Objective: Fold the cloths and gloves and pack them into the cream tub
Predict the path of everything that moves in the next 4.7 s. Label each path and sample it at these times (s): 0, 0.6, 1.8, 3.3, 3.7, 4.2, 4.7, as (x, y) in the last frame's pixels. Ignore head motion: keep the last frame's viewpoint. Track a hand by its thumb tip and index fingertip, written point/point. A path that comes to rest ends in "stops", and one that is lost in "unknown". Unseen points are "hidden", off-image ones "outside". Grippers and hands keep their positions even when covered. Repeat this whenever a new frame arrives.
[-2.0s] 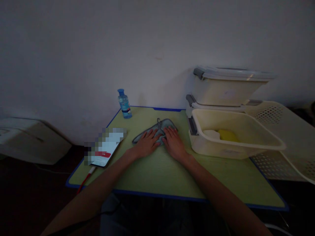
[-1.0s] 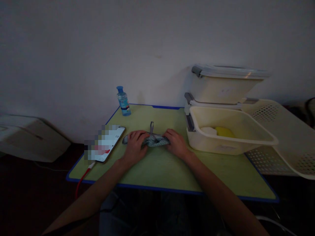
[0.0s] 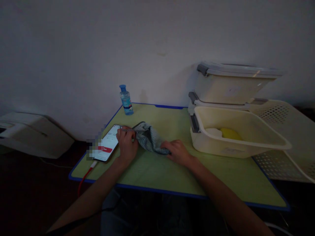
grey-green cleaning cloth: (150, 139) (156, 133) (155, 139) (154, 122) (155, 112) (154, 131) (152, 125)
left hand: (134, 136)/(134, 137) (142, 140)/(147, 128) (141, 145)/(146, 146) (110, 84)/(103, 94) (107, 76)/(105, 79) (121, 97)/(120, 97) (115, 130)/(123, 132)
right hand: (165, 151)/(159, 149) (163, 151)/(157, 151) (165, 142)/(157, 139) (204, 101)/(207, 104) (207, 98)/(212, 99) (195, 109)/(199, 108) (197, 148)/(191, 153)

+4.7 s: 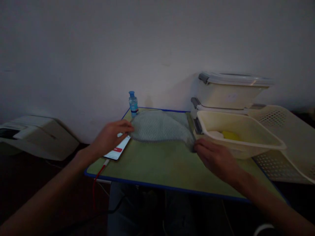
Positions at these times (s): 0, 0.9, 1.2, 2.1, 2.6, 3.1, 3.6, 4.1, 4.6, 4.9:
grey-green cleaning cloth: (160, 127) (164, 147) (164, 148) (164, 147) (163, 145) (163, 145) (163, 146) (164, 146) (164, 148) (165, 155)
left hand: (129, 131)/(135, 133) (164, 131)/(163, 125) (163, 131)/(161, 125) (158, 138)/(156, 129) (157, 153)/(157, 141) (153, 156)/(153, 143) (152, 156)/(154, 144) (151, 167)/(155, 151) (150, 173)/(158, 156) (148, 193)/(158, 166)
right hand: (201, 147)/(196, 152) (167, 130)/(164, 124) (165, 132)/(167, 126) (169, 140)/(167, 131) (165, 154)/(166, 141) (169, 156)/(170, 143) (169, 157)/(170, 144) (174, 173)/(170, 152) (175, 181)/(172, 155) (177, 197)/(173, 162)

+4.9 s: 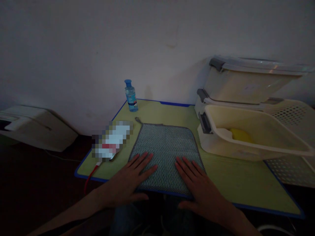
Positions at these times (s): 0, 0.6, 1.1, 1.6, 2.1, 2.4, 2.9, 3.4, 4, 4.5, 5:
grey-green cleaning cloth: (166, 155) (167, 160) (166, 166) (167, 160) stops
left hand: (146, 196)/(158, 167) (129, 182)/(149, 179) unknown
right hand: (178, 202)/(175, 164) (206, 196)/(181, 181) (208, 181)/(209, 185) (194, 151)/(195, 155) (194, 151)/(195, 153) (193, 149)/(195, 152) (192, 150)/(195, 153) (191, 151)/(195, 153) (191, 153)/(191, 150) (191, 154)/(190, 151) (193, 153)/(192, 153)

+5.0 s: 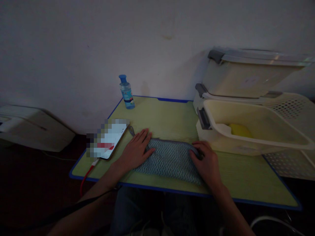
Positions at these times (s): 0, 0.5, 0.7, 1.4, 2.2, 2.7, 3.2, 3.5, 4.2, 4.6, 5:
left hand: (154, 149)/(151, 134) (167, 145)/(171, 134) (183, 142)/(186, 140) (182, 144)/(179, 144) (181, 140)/(183, 140) (177, 145)/(175, 138) (145, 136)/(143, 134) (145, 136)/(140, 136) (140, 135)/(142, 134) (151, 141)/(153, 138) (155, 147)/(152, 134)
right hand: (191, 149)/(191, 149) (192, 147)/(189, 147) (193, 147)/(190, 148) (194, 147)/(195, 149) (196, 146)/(199, 146) (197, 146)/(199, 146) (199, 146)/(200, 146) (199, 146)/(200, 146) (195, 147)/(194, 148) (171, 140)/(169, 142) (168, 141)/(167, 142)

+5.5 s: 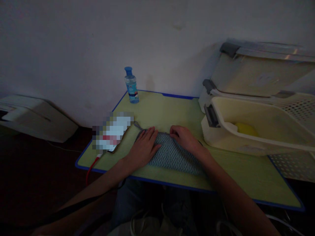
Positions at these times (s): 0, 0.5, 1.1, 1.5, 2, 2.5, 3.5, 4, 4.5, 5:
grey-green cleaning cloth: (169, 152) (169, 153) (169, 152) (168, 151) (167, 152) (171, 149) (177, 154) (176, 157) (171, 153) (168, 152)
left hand: (160, 144)/(158, 131) (163, 145)/(162, 132) (173, 155)/(173, 138) (164, 153)/(159, 134) (156, 153)/(152, 134) (161, 147)/(159, 128) unknown
right hand: (172, 134)/(171, 137) (180, 135)/(171, 131) (174, 151)/(172, 138) (175, 154)/(175, 138) (180, 157)/(181, 140) (185, 163)/(188, 144) (208, 193)/(195, 180) (223, 187)/(208, 181) (162, 143)/(162, 146) (149, 141)/(148, 143)

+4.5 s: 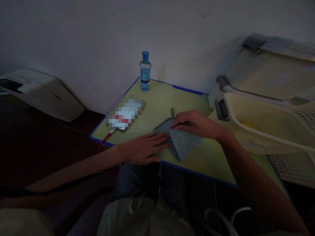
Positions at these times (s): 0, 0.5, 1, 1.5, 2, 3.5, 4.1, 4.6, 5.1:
grey-green cleaning cloth: (180, 138) (175, 138) (175, 138) (175, 138) (176, 136) (175, 136) (174, 132) (165, 122) (167, 121)
left hand: (161, 163)/(172, 145) (156, 158)/(165, 142) (155, 159)/(164, 143) (154, 148)/(163, 140) (169, 139)/(171, 137) (177, 158)/(191, 146) (170, 143)/(177, 133) (176, 130)/(182, 123) (178, 129)/(180, 122)
right hand: (174, 126)/(172, 130) (158, 126)/(157, 128) (157, 128)/(156, 129) (156, 130)/(155, 130) (174, 118)/(167, 116) (187, 127)/(182, 128) (182, 133)/(182, 133) (182, 136)/(177, 135) (190, 133)/(182, 132)

